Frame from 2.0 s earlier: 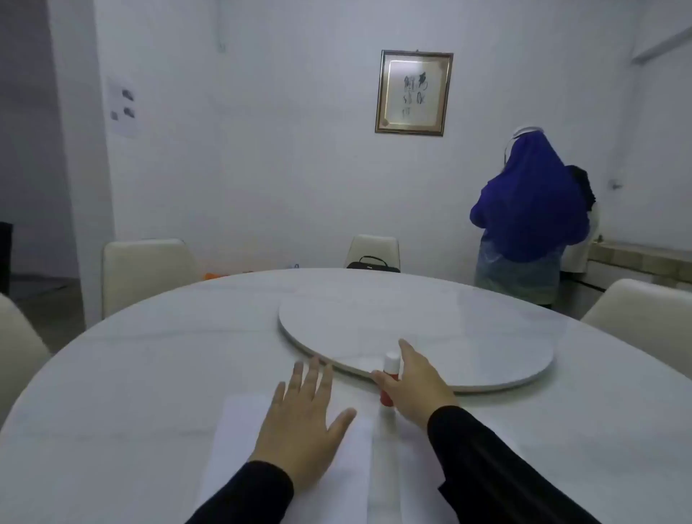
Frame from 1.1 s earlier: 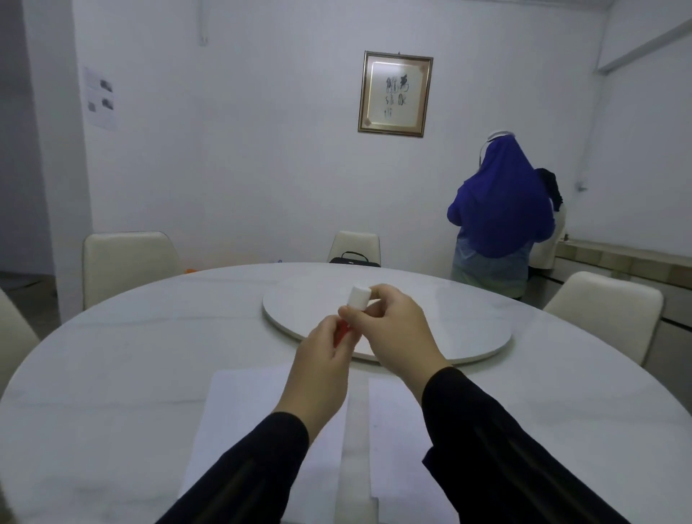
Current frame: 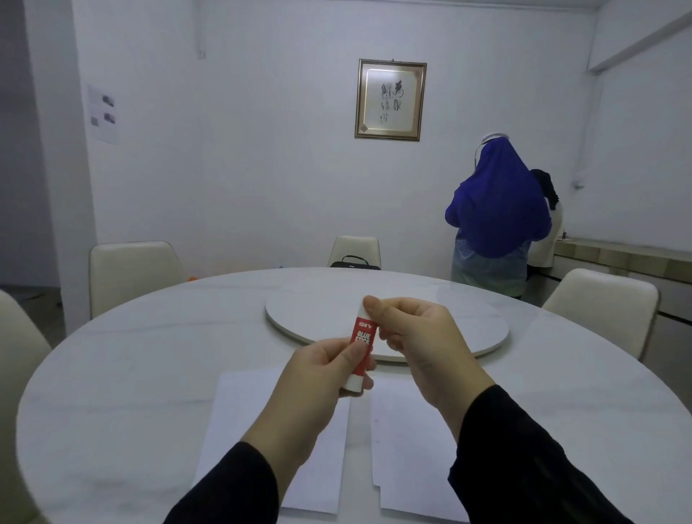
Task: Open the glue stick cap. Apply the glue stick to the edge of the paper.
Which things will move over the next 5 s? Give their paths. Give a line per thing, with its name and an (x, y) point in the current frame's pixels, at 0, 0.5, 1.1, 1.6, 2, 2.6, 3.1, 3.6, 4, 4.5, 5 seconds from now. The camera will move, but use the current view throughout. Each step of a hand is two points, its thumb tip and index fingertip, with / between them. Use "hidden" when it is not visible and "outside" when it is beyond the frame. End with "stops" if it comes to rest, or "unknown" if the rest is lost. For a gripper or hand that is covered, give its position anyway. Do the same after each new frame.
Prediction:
red and white glue stick: (361, 346) (356, 336) (354, 315) (357, 318) (351, 319) (304, 345) (324, 342) (331, 343) (349, 339) (364, 332) (375, 334)
small white glue stick cap: (370, 308) (367, 298) (371, 284) (371, 280) (360, 282) (372, 331) (358, 367) stops
left hand: (359, 335)/(374, 346) (351, 323)/(370, 336) (346, 307)/(355, 316) (354, 307)/(376, 323) (354, 313)/(379, 330) (301, 340)/(319, 342) (326, 342)/(339, 344) (333, 339)/(345, 346) (352, 338)/(356, 340) (368, 330)/(379, 334) (378, 332)/(391, 341)
right hand: (367, 297)/(364, 317) (354, 292)/(358, 319) (348, 271)/(359, 299) (355, 276)/(359, 289) (351, 282)/(344, 294) (361, 330)/(366, 322) (353, 366)/(357, 358) (362, 335)/(363, 365) (341, 368)/(352, 369) (382, 352)/(356, 374) (385, 355)/(377, 390)

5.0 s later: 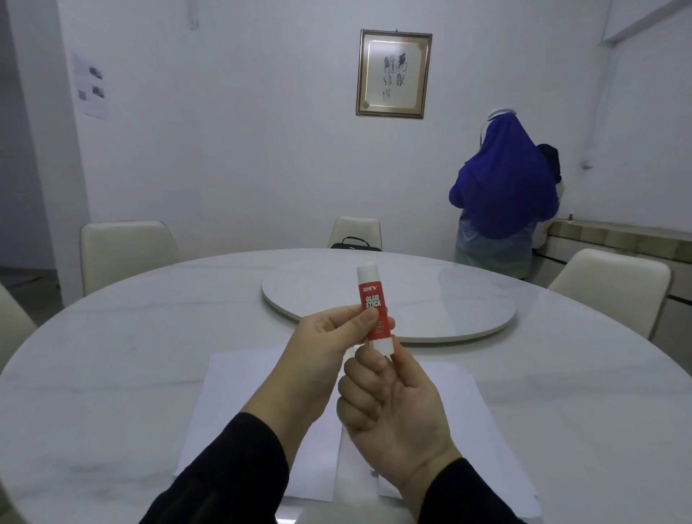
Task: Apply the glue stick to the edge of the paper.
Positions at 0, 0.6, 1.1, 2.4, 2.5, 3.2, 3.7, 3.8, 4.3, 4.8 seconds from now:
red and white glue stick: (374, 309) (377, 306) (366, 306) (365, 312) (364, 313) (428, 334) (437, 340) (441, 341) (482, 329) (484, 303)
white paper sheet: (263, 408) (263, 408) (263, 408) (263, 408) (263, 408) (270, 410) (278, 416) (279, 415) (299, 297) (372, 407)
left hand: (377, 307)/(392, 318) (381, 305)/(396, 312) (371, 306)/(384, 309) (371, 317)/(384, 324) (370, 320)/(385, 326) (366, 459)/(324, 400) (319, 436)/(321, 433) (319, 416)/(313, 433) (304, 348)/(324, 332) (359, 424)/(388, 426)
right hand: (386, 333)/(376, 371) (384, 330)/(365, 370) (369, 339)/(374, 341) (377, 333)/(347, 362) (382, 332)/(352, 371) (437, 343)/(408, 349) (447, 347)/(418, 357) (449, 347)/(420, 356) (491, 336)/(463, 342) (485, 315)/(466, 312)

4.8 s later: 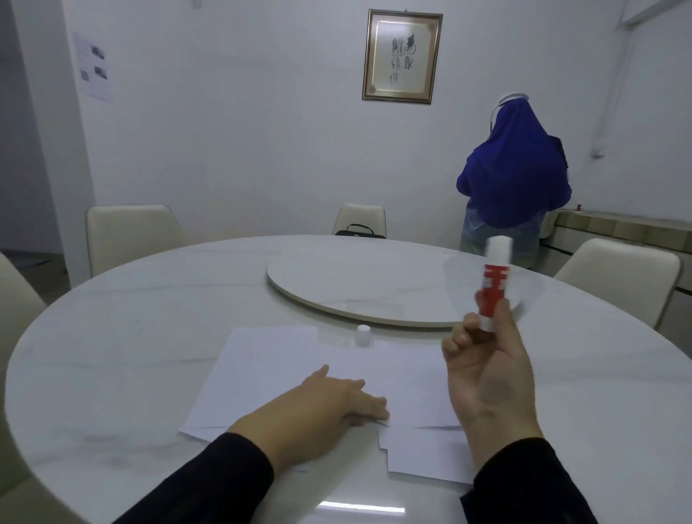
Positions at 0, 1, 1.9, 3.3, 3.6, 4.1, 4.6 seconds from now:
red and white glue stick: (494, 285) (356, 331) (342, 339) (402, 387) (447, 387) (485, 388) (488, 390)
left hand: (365, 403)/(394, 406) (343, 403)/(335, 353) (336, 401)/(333, 357) (331, 403)/(331, 361) (330, 402)/(332, 361) (327, 405)/(331, 360) (412, 364)/(405, 331)
right hand: (494, 297)/(474, 294) (341, 331)/(347, 329) (331, 345)/(332, 337) (386, 398)/(387, 388) (433, 401)/(435, 392) (472, 402)/(474, 393) (473, 404)/(474, 391)

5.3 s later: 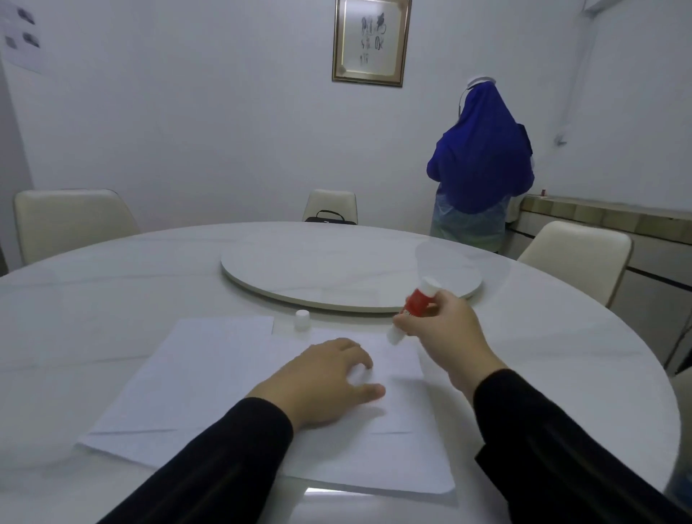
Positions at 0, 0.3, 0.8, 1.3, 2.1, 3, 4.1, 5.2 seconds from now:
red and white glue stick: (414, 309) (392, 325) (390, 333) (401, 378) (418, 337) (410, 326) (334, 305) (320, 331)
white paper sheet: (324, 385) (318, 384) (318, 384) (318, 384) (310, 404) (278, 414) (284, 414) (269, 427)
left hand: (384, 388)/(379, 357) (380, 393)/(368, 346) (377, 390)/(369, 349) (364, 379)/(368, 348) (318, 395)/(347, 357) (298, 406)/(299, 349) (308, 375)/(309, 341) (305, 375)/(303, 341)
right hand: (394, 316)/(405, 304) (380, 332)/(390, 324) (380, 343)/(386, 330) (389, 392)/(392, 374) (403, 334)/(403, 333) (393, 333)/(403, 320) (325, 313)/(330, 301) (313, 339)/(318, 326)

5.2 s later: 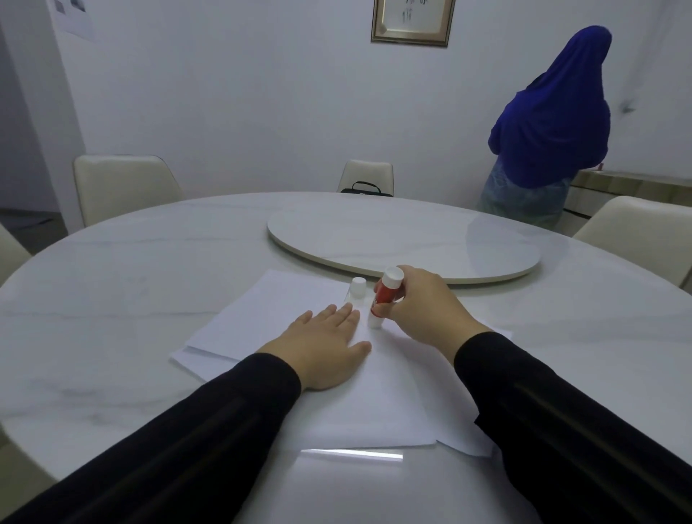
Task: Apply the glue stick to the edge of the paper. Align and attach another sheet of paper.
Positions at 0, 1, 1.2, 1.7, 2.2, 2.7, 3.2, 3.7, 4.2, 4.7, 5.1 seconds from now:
red and white glue stick: (385, 296) (442, 398) (473, 411) (427, 275) (484, 309) (384, 265) (377, 268) stops
white paper sheet: (348, 387) (348, 387) (348, 387) (352, 379) (341, 377) (353, 350) (361, 350) (385, 349) (389, 368) stops
white paper sheet: (452, 384) (452, 384) (452, 384) (452, 384) (452, 384) (452, 384) (452, 384) (500, 345) (580, 205) (387, 226) (377, 317)
left hand: (365, 340)/(359, 307) (366, 340)/(358, 306) (365, 340)/(358, 306) (354, 331)/(328, 323) (349, 325)/(315, 311) (357, 330)/(322, 323) (366, 333)/(332, 311) (367, 339)/(333, 306) (353, 318)/(344, 317) (336, 248)/(340, 247) (304, 295)/(295, 296)
right hand: (375, 304)/(379, 292) (415, 410)/(420, 396) (459, 439)/(445, 409) (430, 268)/(419, 276) (486, 300)/(484, 312) (373, 276)/(381, 268) (439, 295)/(452, 285) (476, 328)/(496, 306) (551, 206)/(568, 194) (428, 211)/(423, 212) (444, 314)/(450, 313)

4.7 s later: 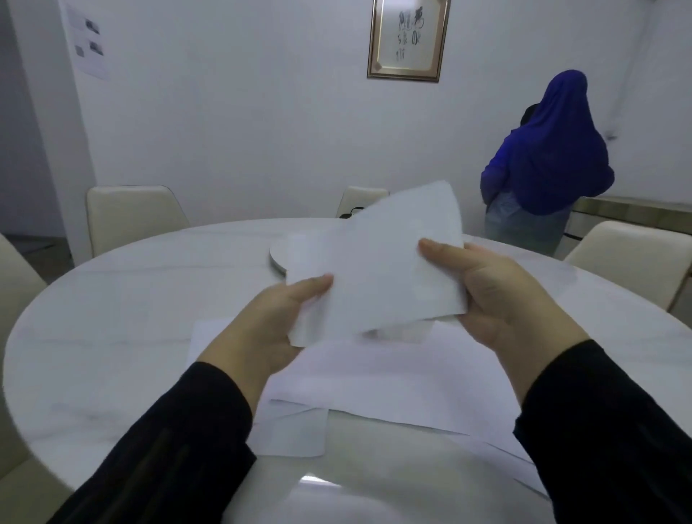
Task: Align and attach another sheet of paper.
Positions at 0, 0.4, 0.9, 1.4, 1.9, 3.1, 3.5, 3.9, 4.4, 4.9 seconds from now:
white paper sheet: (376, 270) (372, 343) (371, 355) (372, 360) (368, 365) (381, 377) (375, 381) stops
left hand: (336, 279)/(339, 277) (306, 321)/(298, 322) (295, 340)/(293, 342) (299, 347)/(290, 349) (297, 352)/(288, 351) (347, 342)/(354, 322) (381, 384)/(377, 340) (379, 394)/(372, 338) (354, 399)/(353, 336) (366, 406)/(372, 342)
right hand: (416, 248)/(413, 246) (436, 338)/(441, 337) (436, 362)/(447, 358) (434, 364)/(449, 362) (431, 370)/(446, 369) (430, 378)/(444, 349) (369, 402)/(371, 317) (370, 410)/(371, 331) (396, 410)/(398, 338) (375, 420)/(372, 342)

